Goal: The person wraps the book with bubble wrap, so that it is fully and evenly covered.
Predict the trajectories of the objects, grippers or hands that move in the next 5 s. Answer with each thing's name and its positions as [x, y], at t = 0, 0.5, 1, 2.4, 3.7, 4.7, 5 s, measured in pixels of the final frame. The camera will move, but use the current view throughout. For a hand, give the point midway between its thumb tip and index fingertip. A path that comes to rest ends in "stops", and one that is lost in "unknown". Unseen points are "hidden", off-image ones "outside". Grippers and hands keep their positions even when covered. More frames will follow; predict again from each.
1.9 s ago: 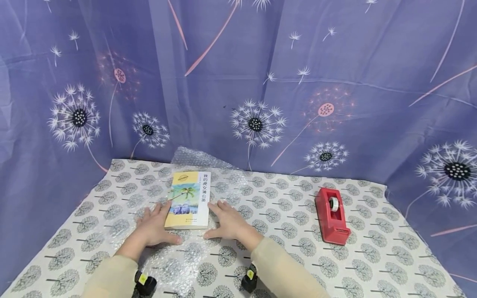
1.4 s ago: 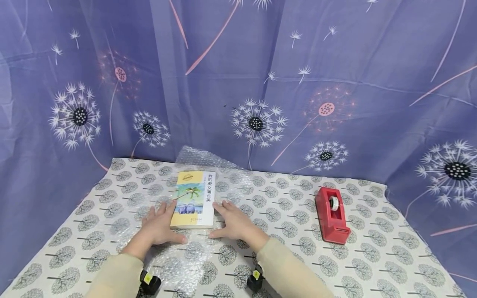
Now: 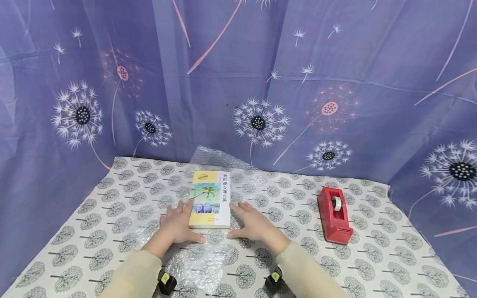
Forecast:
paperback book with palm tree cover: [211, 199] [218, 199] [224, 199] hidden [249, 200] stops
clear bubble wrap sheet: [208, 211] [214, 211] [221, 211] hidden [246, 212] stops

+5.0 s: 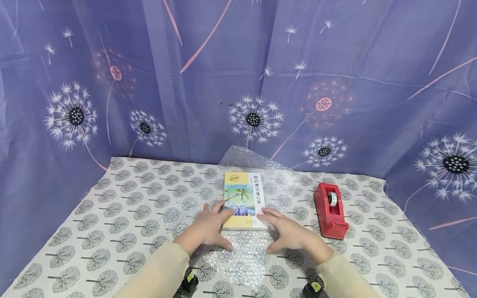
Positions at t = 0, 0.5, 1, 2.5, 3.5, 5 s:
clear bubble wrap sheet: [242, 211] [242, 212] [242, 211] [241, 198] stops
left hand: [237, 228] [234, 231] [231, 237] [229, 221] [229, 217] [252, 227]
right hand: [264, 232] [266, 237] [264, 233] [264, 225] [265, 220] [264, 218]

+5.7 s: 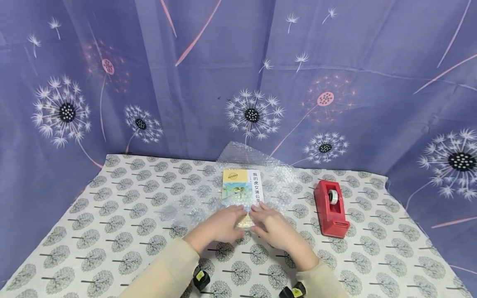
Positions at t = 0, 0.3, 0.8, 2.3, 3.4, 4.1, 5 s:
left hand: [249, 222] [246, 214] [241, 205] [231, 159] [235, 147] [240, 161] [243, 186]

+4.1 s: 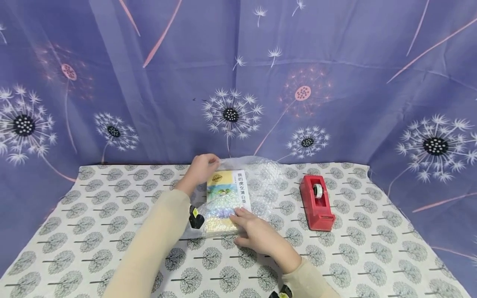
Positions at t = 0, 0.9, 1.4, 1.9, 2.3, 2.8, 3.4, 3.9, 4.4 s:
left hand: [223, 162] [227, 188] [221, 200] [229, 209] [229, 209] [228, 208] [226, 207] [213, 186] [209, 180]

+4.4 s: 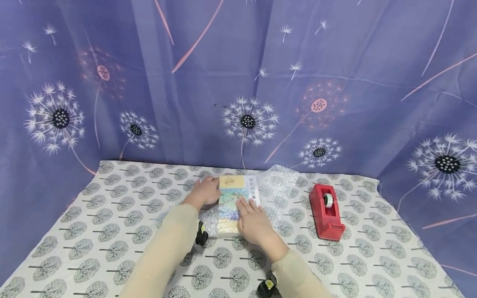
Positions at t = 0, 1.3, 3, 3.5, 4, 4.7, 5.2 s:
left hand: [222, 183] [173, 207] [197, 172] [205, 167] [219, 168] [230, 171] [234, 172]

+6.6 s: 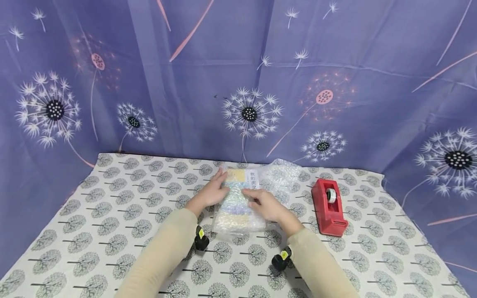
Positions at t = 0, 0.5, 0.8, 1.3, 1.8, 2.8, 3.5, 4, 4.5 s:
right hand: [247, 197] [248, 195] [257, 201] [262, 210] [264, 212] [266, 204] [269, 176] [271, 173] [275, 175]

